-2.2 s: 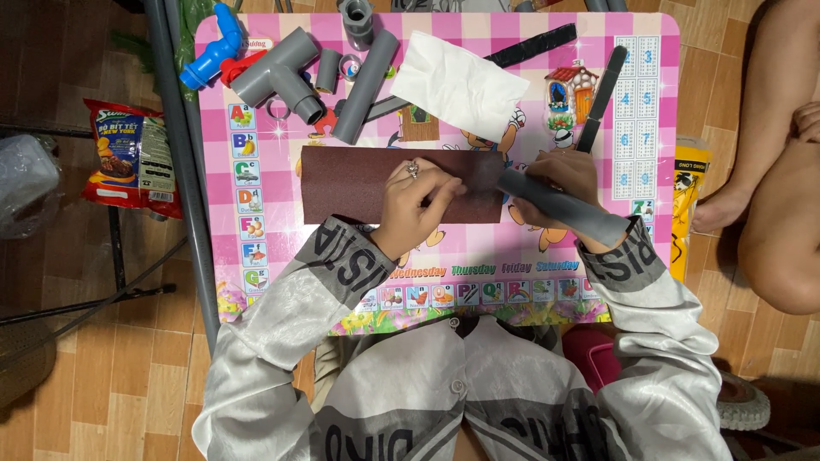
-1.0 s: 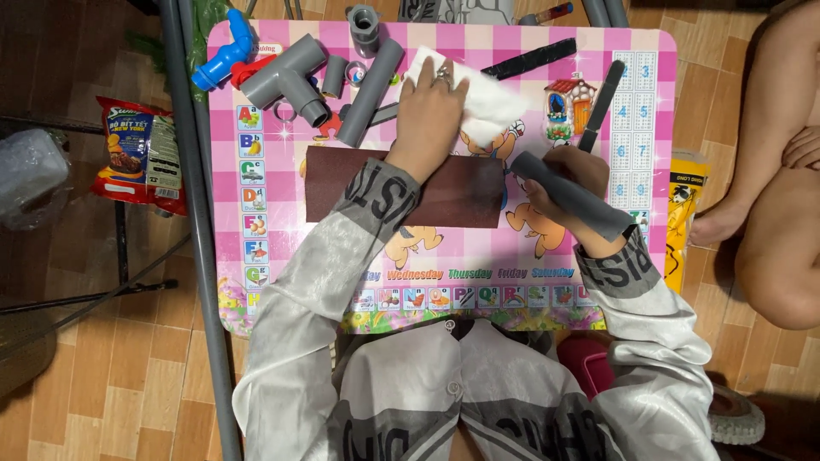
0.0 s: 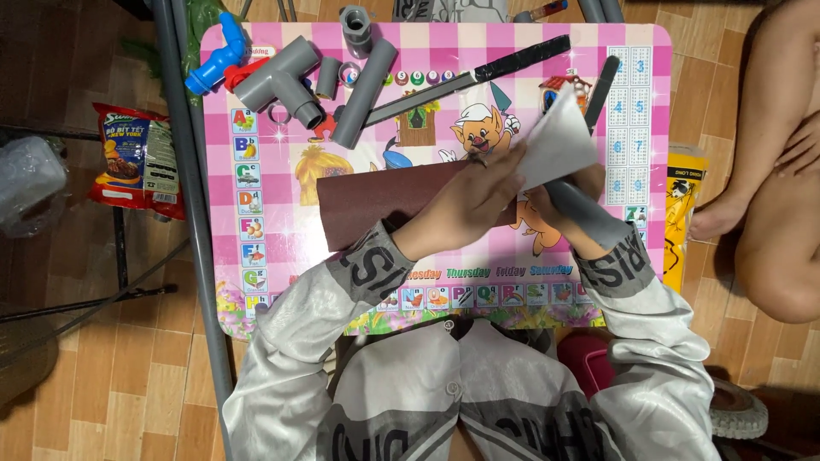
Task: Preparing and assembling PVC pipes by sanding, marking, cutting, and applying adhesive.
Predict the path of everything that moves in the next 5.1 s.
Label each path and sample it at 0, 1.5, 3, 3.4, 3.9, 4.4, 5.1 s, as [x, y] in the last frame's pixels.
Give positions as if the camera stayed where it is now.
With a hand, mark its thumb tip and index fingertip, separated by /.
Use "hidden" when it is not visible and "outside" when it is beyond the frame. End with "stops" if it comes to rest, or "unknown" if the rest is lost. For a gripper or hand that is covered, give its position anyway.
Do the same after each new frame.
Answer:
short gray PVC pipe: [580, 211] [496, 234] [511, 168] [524, 177] [517, 175] [520, 188] [509, 171]
white paper tissue: [556, 143] [510, 167] [484, 118] [494, 125] [492, 122] [492, 129] [481, 115]
left hand: [517, 177]/[529, 153] [498, 151]/[504, 149] [477, 126]/[471, 118] [487, 137]/[483, 128] [485, 137]/[480, 133] [482, 144]/[479, 145] [454, 114]/[450, 110]
right hand: [529, 177]/[540, 170] [511, 189]/[544, 191] [503, 179]/[506, 140] [531, 186]/[510, 170] [522, 193]/[500, 167] [541, 169]/[519, 211] [536, 166]/[502, 195]

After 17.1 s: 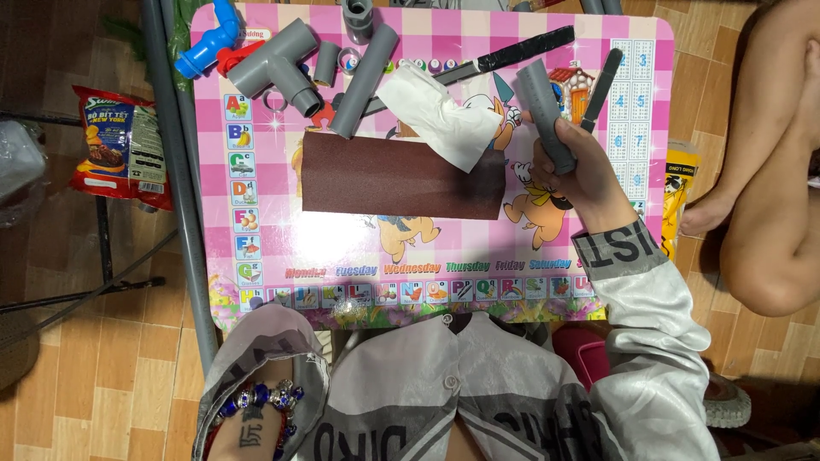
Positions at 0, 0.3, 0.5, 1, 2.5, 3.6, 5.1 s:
short gray PVC pipe: [546, 118] [545, 114] [525, 129] [512, 152] [517, 154] [501, 196] [564, 177]
white paper tissue: [438, 115] [438, 115] [438, 115] [472, 110] [487, 37] [484, 84] [484, 84]
dark red sandpaper sheet: [402, 177] [402, 177] [402, 177] [402, 177] [402, 177] [379, 197] [398, 237]
saw blade with black handle: [466, 70] [466, 70] [466, 70] [466, 70] [462, 99] [448, 108] [448, 108]
right hand: [565, 115]/[550, 139] [565, 113]/[548, 133] [543, 141]/[522, 139] [531, 149]/[499, 129] [534, 160]/[515, 130] [485, 205]/[488, 172] [546, 197]/[551, 195]

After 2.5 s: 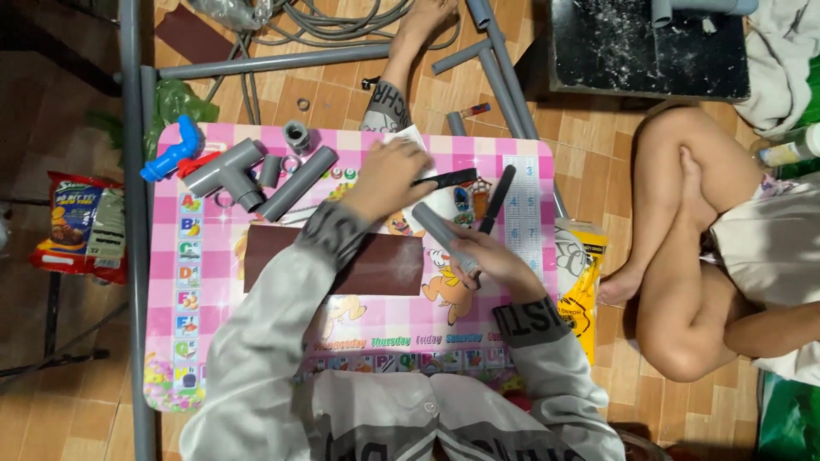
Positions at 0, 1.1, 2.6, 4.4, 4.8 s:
short gray PVC pipe: [445, 237] [425, 274] [478, 258] [404, 286] [404, 286]
white paper tissue: [410, 147] [411, 181] stops
dark red sandpaper sheet: [333, 261] [318, 273] [322, 312] [305, 323] [305, 323]
left hand: [430, 185]/[424, 170] [379, 297]/[351, 281] [278, 272]/[277, 246] [216, 37]/outside [402, 324]/[390, 271]
right hand: [453, 244]/[440, 217] [406, 283]/[408, 254] [456, 276]/[464, 274] [297, 435]/[297, 436] [450, 249]/[456, 245]

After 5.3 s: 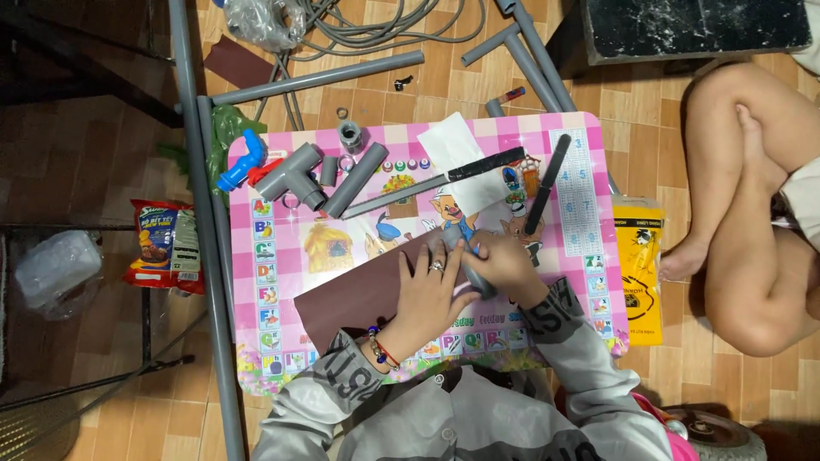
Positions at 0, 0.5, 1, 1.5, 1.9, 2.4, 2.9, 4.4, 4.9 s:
short gray PVC pipe: [470, 266] [480, 238] [475, 248] [479, 233] [473, 245] [488, 228] [472, 256] [461, 259] [491, 252]
left hand: [479, 293]/[460, 240] [474, 279]/[460, 226] [460, 275]/[445, 222] [461, 281]/[443, 219] [459, 281]/[443, 217] [458, 283]/[444, 219] [461, 290]/[455, 228] stops
right hand: [462, 254]/[478, 252] [492, 232]/[482, 234] [466, 262]/[466, 248] [451, 236]/[460, 251] [450, 251]/[461, 255] [467, 230]/[459, 233] [446, 267]/[456, 267] [445, 270]/[455, 272] [465, 248]/[461, 253]

